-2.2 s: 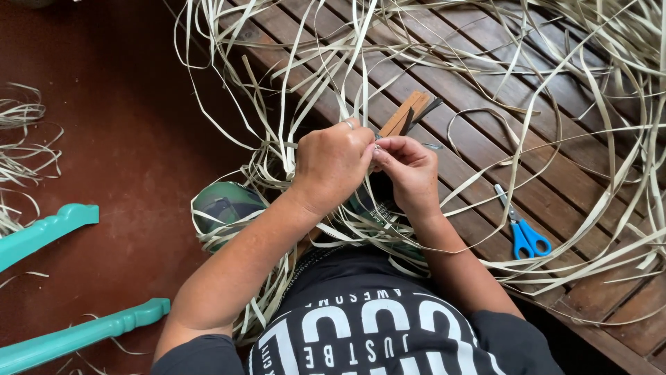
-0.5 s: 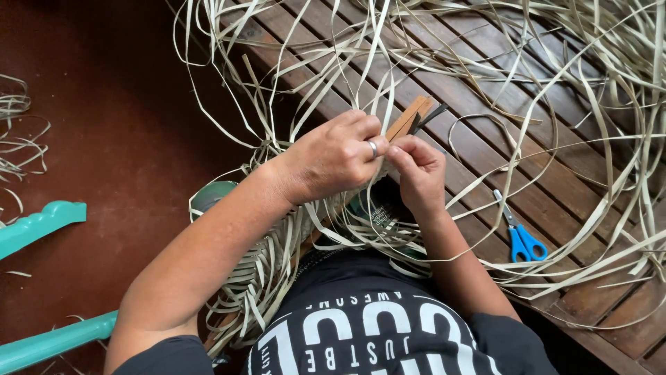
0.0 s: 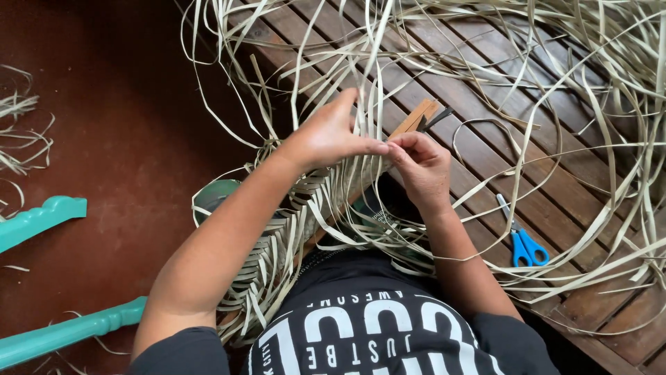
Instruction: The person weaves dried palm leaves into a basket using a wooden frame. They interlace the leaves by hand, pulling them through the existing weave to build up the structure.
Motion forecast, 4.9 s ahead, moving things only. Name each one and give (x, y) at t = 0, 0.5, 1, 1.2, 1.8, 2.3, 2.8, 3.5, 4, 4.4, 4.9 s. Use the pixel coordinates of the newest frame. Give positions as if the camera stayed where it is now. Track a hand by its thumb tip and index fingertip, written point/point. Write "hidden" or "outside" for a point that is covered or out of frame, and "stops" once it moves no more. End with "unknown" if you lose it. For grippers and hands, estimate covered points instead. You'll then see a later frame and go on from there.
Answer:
dried palm leaf strip: hidden hidden (484, 149) (478, 102) (429, 211) (423, 205) (423, 207) (390, 71) (384, 80) hidden hidden
left hand: (392, 155)/(363, 103) (392, 146)/(381, 85) (385, 146)/(381, 88) (384, 139)/(382, 82) (382, 141)/(381, 85) (360, 143)/(365, 84) (376, 155)/(365, 152) (377, 145)/(382, 143) (368, 143)/(371, 135) (369, 140)/(367, 136) (352, 144)/(345, 140)
right hand: (382, 145)/(387, 145) (378, 165)/(397, 147) (394, 130)/(398, 125) (398, 119)/(395, 129) (389, 143)/(388, 149) (377, 136)/(379, 142) (377, 138)/(380, 140) (383, 70)/(388, 74) (379, 131)/(382, 128) (382, 133)/(380, 130) (375, 139)/(375, 142)

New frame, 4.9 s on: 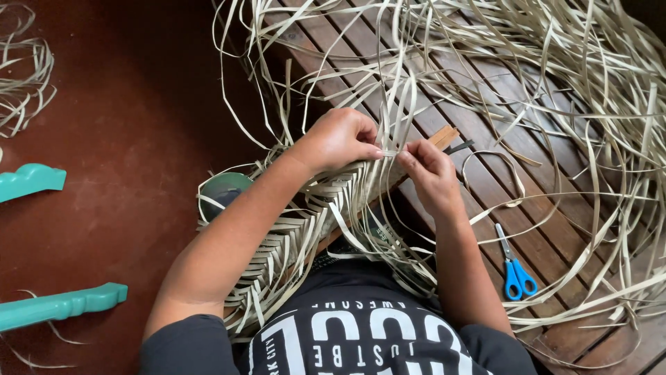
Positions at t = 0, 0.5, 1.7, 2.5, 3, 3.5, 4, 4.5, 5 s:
woven palm leaf panel on wooden frame: (312, 221) (311, 223) (320, 227) (320, 236) (320, 230) stops
dried palm leaf strip: hidden hidden hidden hidden hidden (423, 113) (417, 99) (416, 142) (365, 128)
left hand: (380, 157)/(373, 152) (376, 155)/(375, 159) (384, 158)/(377, 161) (381, 196)/(380, 172) (385, 170)/(377, 181) (388, 171)/(383, 166) (393, 174)/(394, 174) (391, 171)/(390, 176) (391, 169)/(390, 170)
right hand: (399, 156)/(398, 158) (389, 155)/(393, 158) (403, 151)/(423, 138) (384, 142)/(387, 139) (384, 139)/(387, 138) (407, 163)/(427, 131) (392, 152)/(405, 146) (386, 198)/(384, 191) (395, 259)/(406, 249)

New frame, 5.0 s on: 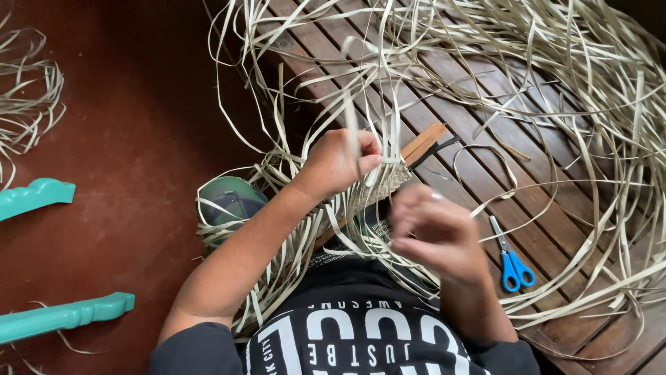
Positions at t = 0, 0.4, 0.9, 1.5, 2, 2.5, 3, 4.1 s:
dried palm leaf strip: (352, 125) (339, 132) (351, 127) (332, 132) (335, 122) (435, 82) (430, 138) hidden
left hand: (379, 163)/(378, 165) (385, 164)/(388, 161) (388, 171)/(385, 171) (390, 162)/(385, 167) (387, 155)/(393, 155) (392, 166)/(393, 167) (387, 164)/(388, 165) (395, 166)/(382, 169)
right hand: (382, 248)/(392, 237) (376, 198)/(373, 216) (383, 192)/(386, 184) (398, 160)/(398, 155) (379, 162)/(387, 153) (407, 152)/(412, 151) (395, 253)/(397, 227) (389, 192)/(394, 180)

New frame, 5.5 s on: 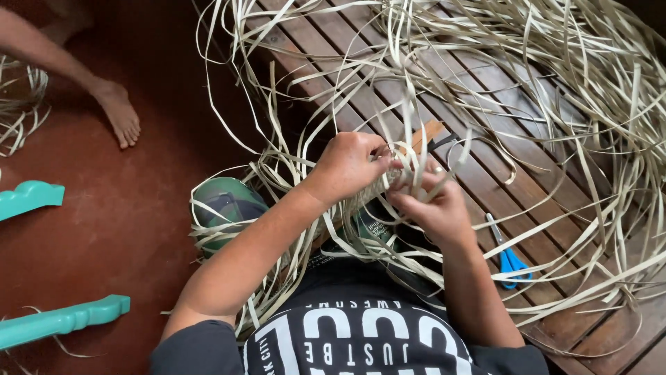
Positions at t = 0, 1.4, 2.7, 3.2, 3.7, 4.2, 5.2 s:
left hand: (389, 165)/(385, 170) (393, 167)/(390, 163) (396, 171)/(397, 170) (395, 164)/(395, 168) (393, 162)/(384, 167) (395, 163)/(387, 159) (376, 130)/(379, 145)
right hand: (385, 198)/(390, 190) (405, 162)/(411, 155) (400, 141)/(422, 118) (427, 201)/(398, 195) (400, 172)/(401, 165) (393, 167)/(392, 161) (386, 154)/(385, 149)

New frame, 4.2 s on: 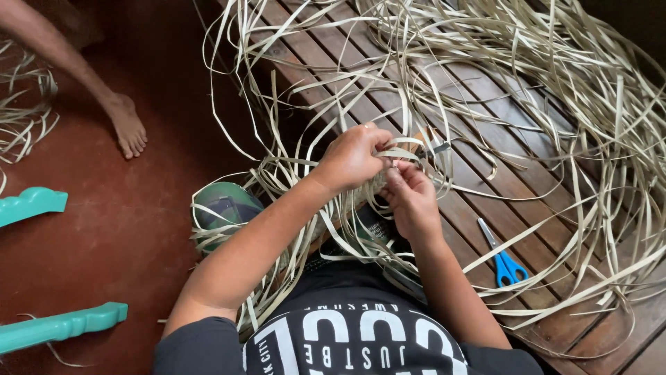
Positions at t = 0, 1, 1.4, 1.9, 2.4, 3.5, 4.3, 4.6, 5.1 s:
woven palm leaf panel on wooden frame: (314, 223) (306, 219) (304, 220) (307, 220) (307, 222) (309, 218) (297, 242) (303, 226) (303, 226)
dried palm leaf strip: hidden (364, 152) (325, 122) (252, 100) hidden hidden hidden hidden hidden
left hand: (391, 166)/(383, 162) (373, 133)/(375, 147) (361, 159)/(354, 163) (266, 148)/(267, 153) (347, 144)/(363, 147) (413, 62)/(380, 90) (400, 146)/(393, 152) (393, 154)/(387, 160) (387, 143)/(385, 153)
right hand: (389, 170)/(388, 164) (382, 157)/(382, 152) (387, 161)/(386, 159) (384, 162)/(386, 161) (382, 164)/(382, 163) (384, 164)/(386, 164) (381, 167)/(386, 164) (378, 166)/(385, 159) (382, 160)/(383, 160)

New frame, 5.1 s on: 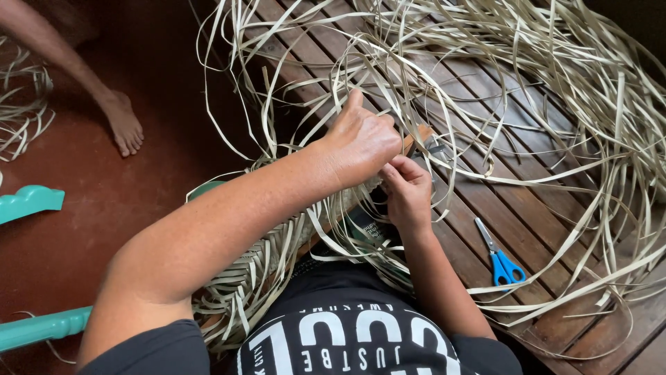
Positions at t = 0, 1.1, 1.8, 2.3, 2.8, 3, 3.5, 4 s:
left hand: (382, 143)/(381, 153) (372, 157)/(365, 163) (385, 163)/(356, 165) (384, 159)/(369, 164) (382, 159)/(371, 164) (385, 159)/(374, 165) (387, 161)/(374, 165) (383, 164)/(371, 169)
right hand: (377, 161)/(379, 160) (384, 156)/(384, 159) (388, 155)/(386, 154) (387, 159)/(383, 161) (386, 194)/(380, 189) (403, 201)/(423, 159) (388, 175)/(384, 176) (394, 144)/(390, 150)

